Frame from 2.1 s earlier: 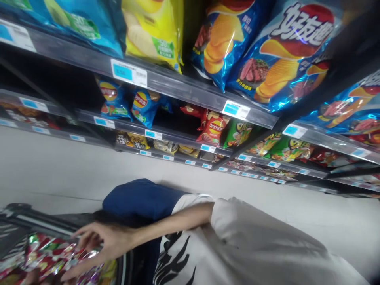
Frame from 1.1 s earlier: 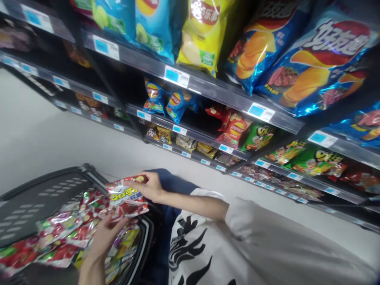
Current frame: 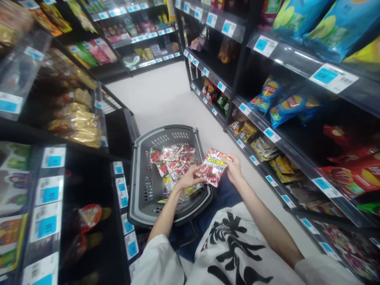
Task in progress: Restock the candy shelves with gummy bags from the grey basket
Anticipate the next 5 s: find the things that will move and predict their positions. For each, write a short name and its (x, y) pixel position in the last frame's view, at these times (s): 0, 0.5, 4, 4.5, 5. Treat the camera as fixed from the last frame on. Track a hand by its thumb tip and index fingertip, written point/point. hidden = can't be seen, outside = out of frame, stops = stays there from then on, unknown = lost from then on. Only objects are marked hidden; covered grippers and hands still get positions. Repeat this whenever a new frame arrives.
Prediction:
grey shopping basket: (169, 174) (169, 174) hidden (166, 164) (164, 168)
left hand: (207, 181)/(208, 172) (203, 173)/(204, 161) unknown

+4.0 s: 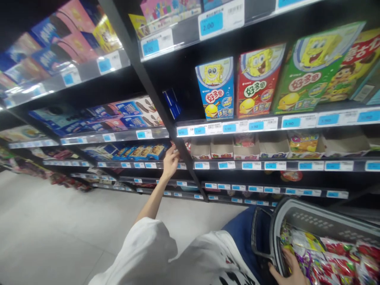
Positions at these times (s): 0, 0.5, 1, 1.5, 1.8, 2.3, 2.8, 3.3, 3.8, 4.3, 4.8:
yellow gummy bag: hidden hidden hidden hidden hidden hidden (291, 239) (295, 240) (283, 217) (286, 218) (287, 219)
grey shopping basket: hidden outside outside (354, 279) (339, 274) (343, 282) stops
left hand: (177, 156)/(180, 157) (263, 230)/(270, 233) (295, 255)/(293, 255) (288, 251)/(289, 253) (280, 247)/(282, 249) (277, 246)/(277, 248) (278, 247)/(283, 243) (279, 244)/(290, 230) unknown

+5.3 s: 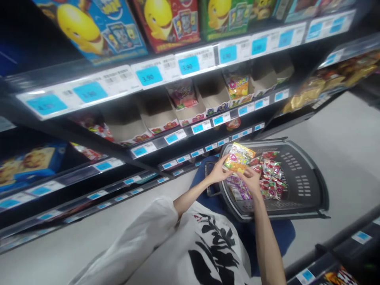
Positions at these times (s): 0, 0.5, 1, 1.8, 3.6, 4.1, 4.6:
yellow gummy bag: (239, 158) (238, 159) (218, 152) (229, 158) (241, 90) (242, 89) (249, 89)
left hand: (234, 172)/(230, 154) (232, 173)/(234, 158) (216, 154)/(215, 150) (227, 165)/(226, 156) (238, 92)/(235, 79) (238, 96)/(239, 87) (240, 99)/(244, 92)
right hand: (237, 173)/(238, 166) (237, 173)/(239, 166) (241, 172)/(237, 167) (242, 174)/(238, 167) (248, 170)/(243, 165) (250, 170)/(245, 164) (256, 169)/(253, 164)

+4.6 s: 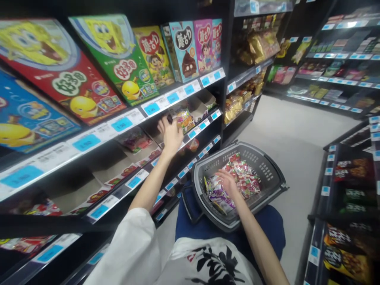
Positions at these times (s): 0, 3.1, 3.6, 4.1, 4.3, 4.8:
purple gummy bag: hidden hidden hidden hidden (217, 190) (205, 173)
left hand: (181, 128)/(182, 122) (224, 183)/(223, 182) unknown
right hand: (221, 174)/(219, 171) (234, 191)/(231, 189) (239, 195)/(236, 195) unknown

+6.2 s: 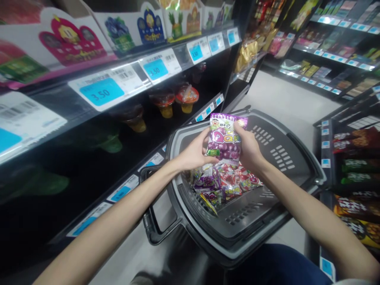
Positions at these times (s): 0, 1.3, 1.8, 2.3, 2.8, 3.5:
purple gummy bag: (226, 137) (210, 125) (226, 124) (221, 139) (221, 139) (224, 137)
left hand: (220, 161)/(217, 125) (214, 139)/(219, 125) (219, 151)/(217, 141) (219, 168)/(219, 155) (219, 168)/(219, 154) (222, 166)/(216, 121)
right hand: (233, 119)/(223, 125) (225, 126)/(227, 134) (241, 115)/(237, 124) (235, 121)/(230, 131) (235, 121)/(230, 130) (235, 120)/(234, 125)

